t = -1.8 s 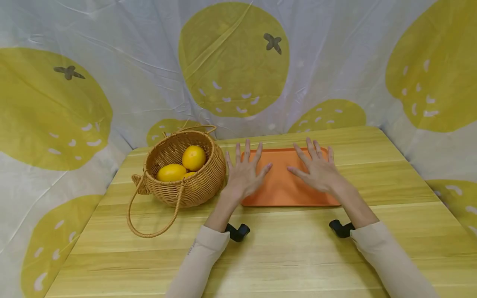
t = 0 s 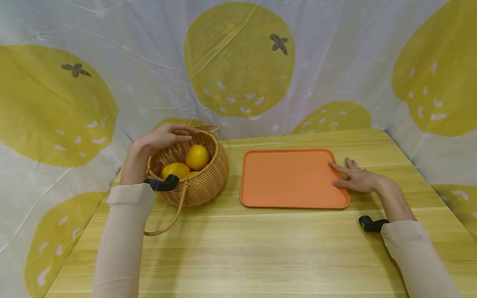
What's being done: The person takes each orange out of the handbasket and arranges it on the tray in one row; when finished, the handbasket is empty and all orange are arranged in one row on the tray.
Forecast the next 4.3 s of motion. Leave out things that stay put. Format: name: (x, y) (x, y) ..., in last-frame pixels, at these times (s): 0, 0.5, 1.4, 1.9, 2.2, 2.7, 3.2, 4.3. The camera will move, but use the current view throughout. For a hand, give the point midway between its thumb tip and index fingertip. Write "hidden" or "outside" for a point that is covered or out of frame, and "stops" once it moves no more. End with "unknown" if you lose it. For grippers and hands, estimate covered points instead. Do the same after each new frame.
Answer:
left hand: (189, 135) (190, 143) (194, 150) (196, 152) stops

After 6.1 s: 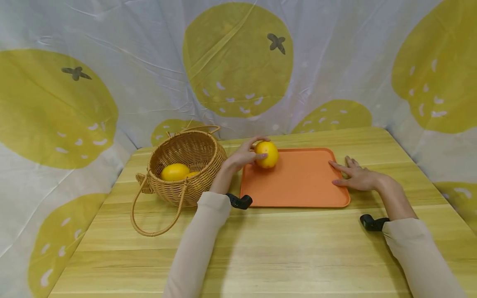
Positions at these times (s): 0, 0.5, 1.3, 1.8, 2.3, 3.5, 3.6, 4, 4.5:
yellow-orange round orange: (266, 155) (264, 157) (260, 161) (259, 164) (259, 163) (255, 154) stops
left hand: (264, 148) (261, 151) (259, 156) (258, 159) (260, 157) (251, 149) stops

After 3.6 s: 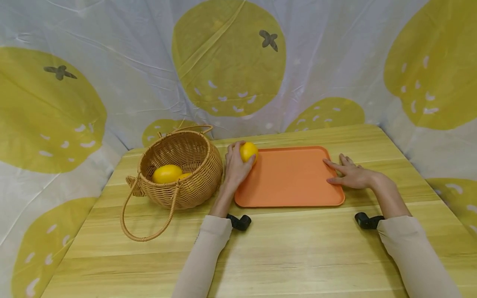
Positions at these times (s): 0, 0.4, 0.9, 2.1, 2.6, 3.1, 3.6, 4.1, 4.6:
left hand: (245, 148) (246, 147) (244, 146) (242, 145) (242, 144) (241, 145) (245, 137) (247, 102) (207, 105)

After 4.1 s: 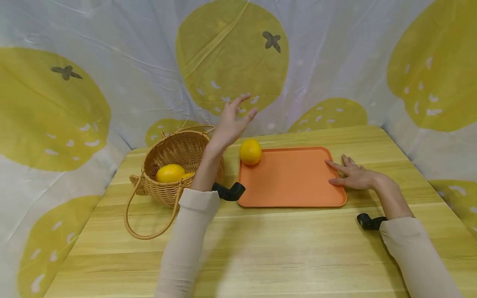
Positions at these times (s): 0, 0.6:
left hand: (250, 103) (210, 105)

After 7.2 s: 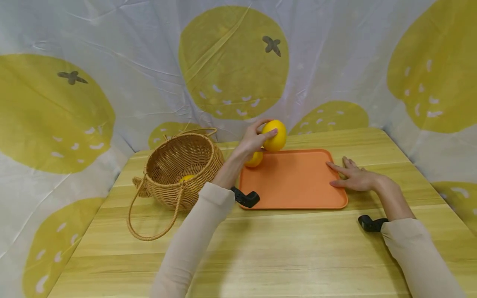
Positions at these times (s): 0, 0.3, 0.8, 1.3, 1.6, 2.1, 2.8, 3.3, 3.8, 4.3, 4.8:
yellow-orange round orange: hidden (288, 144) (286, 152) (283, 152) (280, 152) stops

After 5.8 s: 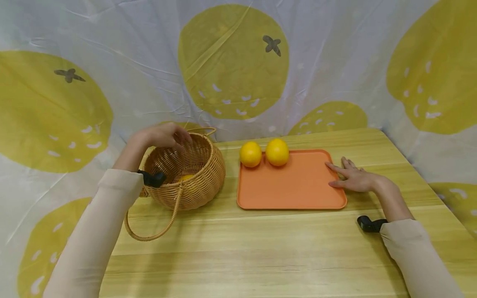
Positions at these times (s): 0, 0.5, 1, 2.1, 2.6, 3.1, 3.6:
left hand: (183, 147) (186, 151) (184, 165) (192, 173) (191, 168) (190, 170) (193, 165)

